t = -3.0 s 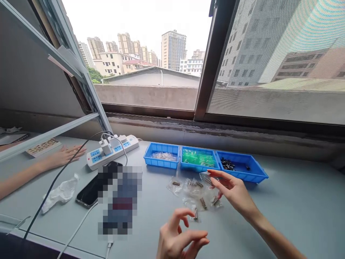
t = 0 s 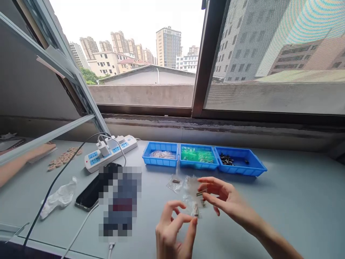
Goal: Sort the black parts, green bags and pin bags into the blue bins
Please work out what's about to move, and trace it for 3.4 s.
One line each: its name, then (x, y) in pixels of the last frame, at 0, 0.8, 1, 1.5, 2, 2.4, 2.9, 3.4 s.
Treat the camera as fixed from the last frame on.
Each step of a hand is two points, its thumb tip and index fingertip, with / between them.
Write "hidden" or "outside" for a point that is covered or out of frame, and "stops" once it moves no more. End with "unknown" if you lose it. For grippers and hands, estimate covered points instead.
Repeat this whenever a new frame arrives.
small clear bag of metal pins: (201, 196) (193, 204) (191, 211) (193, 216) (192, 217) (192, 215) (198, 206) (201, 209)
left hand: (190, 217)/(193, 224) (185, 209)/(184, 202) (182, 210)/(186, 210) (183, 213)/(190, 216) (185, 213)/(187, 220) (185, 211)/(190, 215) unknown
right hand: (199, 193)/(194, 183) (195, 204)/(189, 202) (197, 210)/(195, 216) (198, 219)/(192, 207) (197, 214)/(195, 217) (195, 212)/(192, 215) (213, 210)/(202, 216) (212, 202)/(203, 204)

